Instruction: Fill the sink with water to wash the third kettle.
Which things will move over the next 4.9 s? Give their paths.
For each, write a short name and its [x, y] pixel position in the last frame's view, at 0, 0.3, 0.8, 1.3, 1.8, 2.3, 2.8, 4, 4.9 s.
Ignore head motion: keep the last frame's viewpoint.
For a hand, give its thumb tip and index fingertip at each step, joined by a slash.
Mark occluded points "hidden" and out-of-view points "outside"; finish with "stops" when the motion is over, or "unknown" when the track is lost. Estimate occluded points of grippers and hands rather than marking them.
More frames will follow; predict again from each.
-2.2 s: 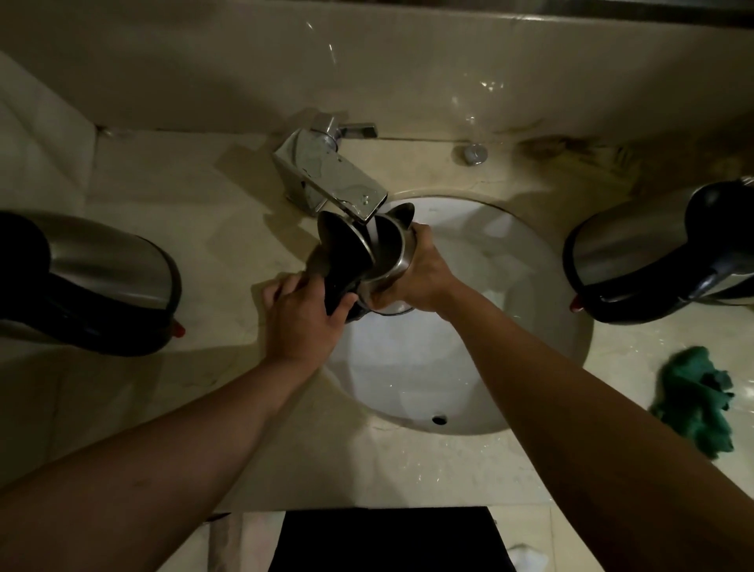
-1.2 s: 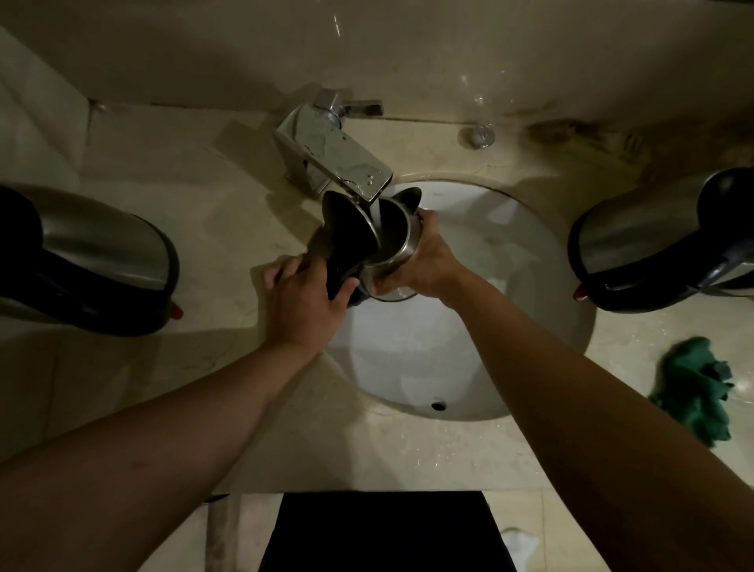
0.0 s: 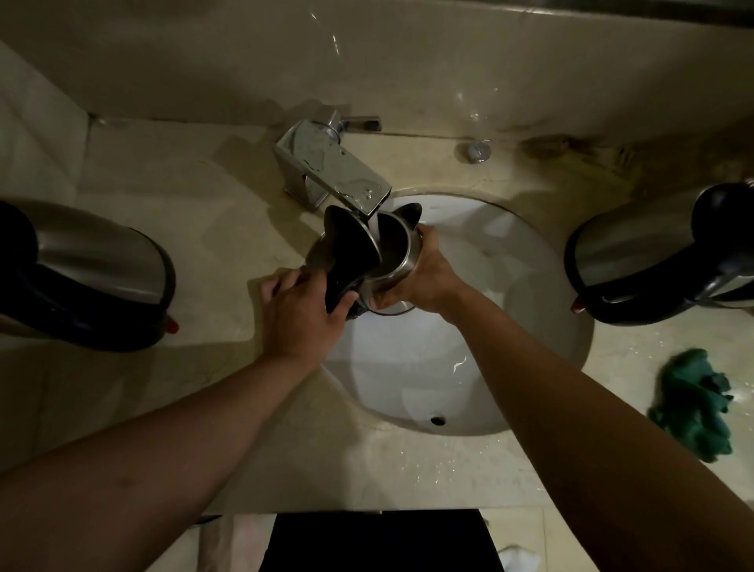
right hand: [376, 304]/[409, 231] [373, 305]/[407, 232] [370, 304]/[405, 229] [377, 305]/[409, 231] [374, 305]/[406, 231] [379, 306]/[410, 232] [378, 309]/[408, 233] [439, 153]/[448, 130] [386, 159]/[368, 136]

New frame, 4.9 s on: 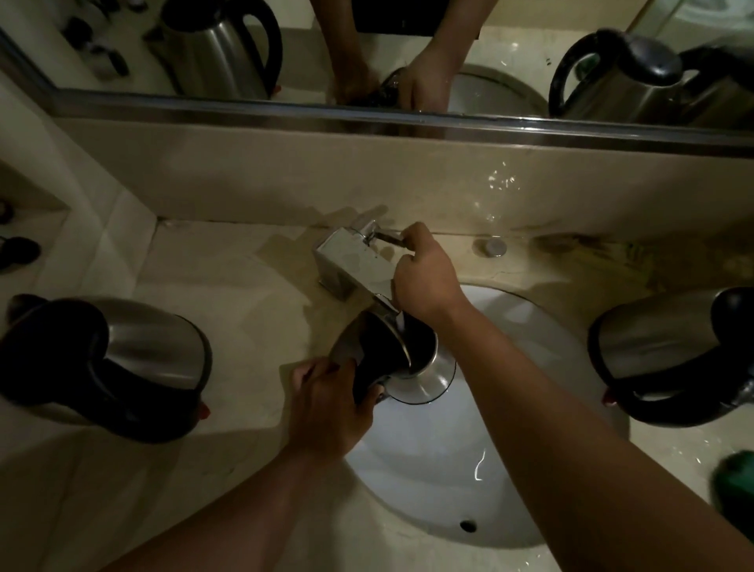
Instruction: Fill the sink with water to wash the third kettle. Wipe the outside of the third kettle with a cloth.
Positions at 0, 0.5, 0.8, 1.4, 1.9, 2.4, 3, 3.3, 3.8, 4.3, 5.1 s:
steel kettle with black handle: [402, 355] [412, 365] [418, 371] [451, 403] [605, 458] outside outside outside outside outside hidden
green cloth: [735, 488] [735, 488] [735, 488] outside outside outside outside outside outside outside hidden
left hand: [375, 392]/[355, 383] [367, 396]/[355, 387] [376, 403]/[355, 397] [457, 430]/[442, 437] [594, 508]/[564, 466] outside outside outside outside unknown
right hand: [413, 260]/[396, 240] [422, 427]/[420, 366] [471, 423]/[472, 361] [711, 551]/outside outside outside outside outside outside/[753, 237] outside/[723, 470] unknown

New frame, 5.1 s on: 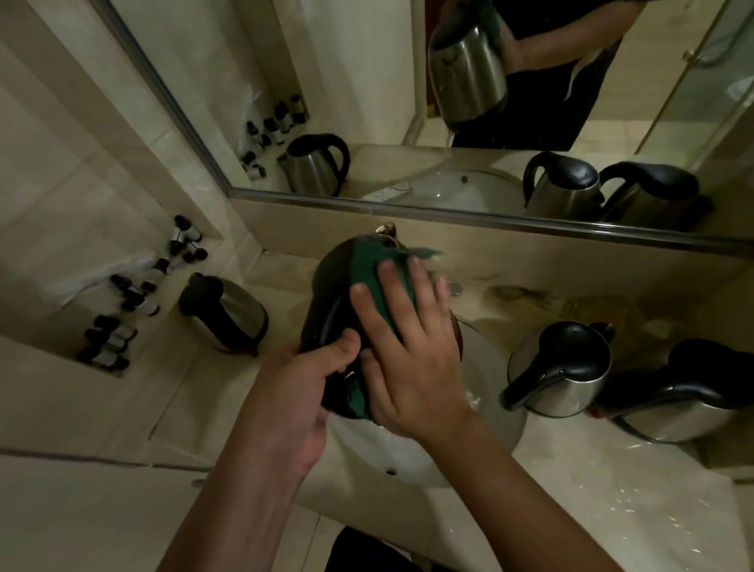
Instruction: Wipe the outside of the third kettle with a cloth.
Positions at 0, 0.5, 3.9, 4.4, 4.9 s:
steel kettle with black handle: [351, 309] [364, 285] hidden [389, 290] [410, 360]
green cloth: [379, 283] [396, 313] hidden hidden [396, 358]
left hand: [360, 336]/[375, 321] [354, 306]/[357, 303] unknown
right hand: [365, 340]/[360, 278] [421, 267]/[429, 228] unknown

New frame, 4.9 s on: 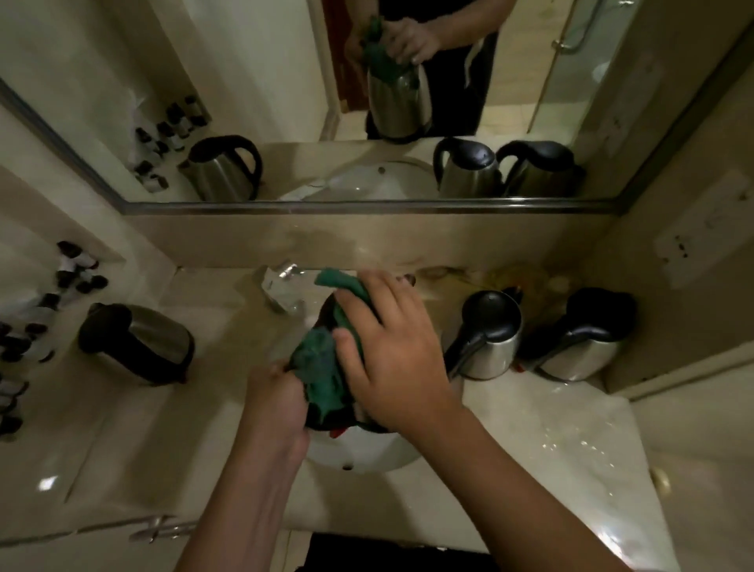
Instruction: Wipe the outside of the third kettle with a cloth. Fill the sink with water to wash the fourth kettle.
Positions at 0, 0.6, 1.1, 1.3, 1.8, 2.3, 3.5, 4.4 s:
steel kettle with black handle: [353, 354] [505, 432] [576, 426] [596, 424] [584, 430] stops
steel kettle with black handle: [137, 342] [137, 342] [137, 342] [137, 342] [137, 342] [18, 350] [206, 335] [248, 309]
green cloth: [326, 354] [559, 445] [583, 502] [556, 484] [547, 480] [547, 480] [547, 480] hidden
left hand: [331, 347]/[341, 343] [472, 456]/[491, 408] [555, 450]/[556, 392] [577, 455]/[573, 427] [295, 396]/[292, 387] [129, 349]/[147, 351] [276, 398]/[265, 407] [291, 359]/[278, 367]
right hand: [340, 322]/[342, 291] [558, 468]/[571, 427] [594, 482]/[597, 480] [579, 489]/[584, 479] [335, 384]/[326, 382] [237, 392]/[226, 392] [289, 263]/[286, 277] [286, 361]/[328, 322]

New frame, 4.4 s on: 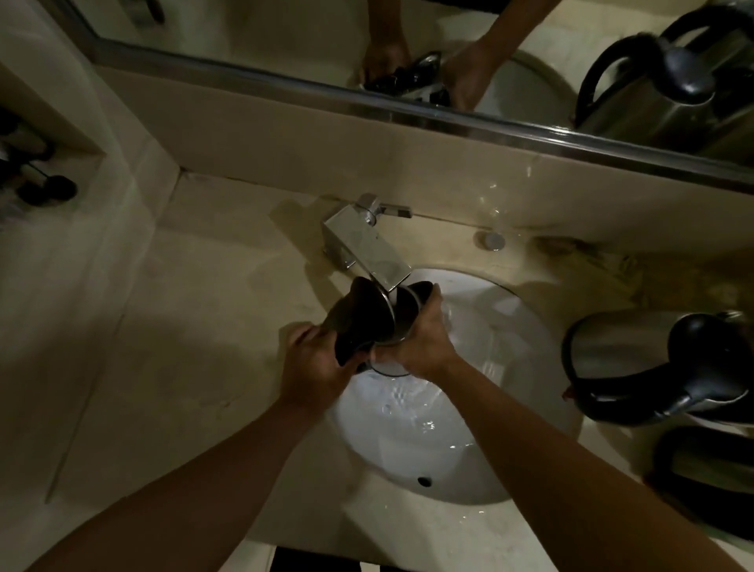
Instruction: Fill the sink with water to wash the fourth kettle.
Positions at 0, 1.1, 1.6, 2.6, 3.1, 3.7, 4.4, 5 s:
right hand: [365, 353]/[413, 296] [365, 327]/[412, 297] [368, 355]/[417, 290] [374, 318]/[409, 299] [372, 355]/[418, 289] stops

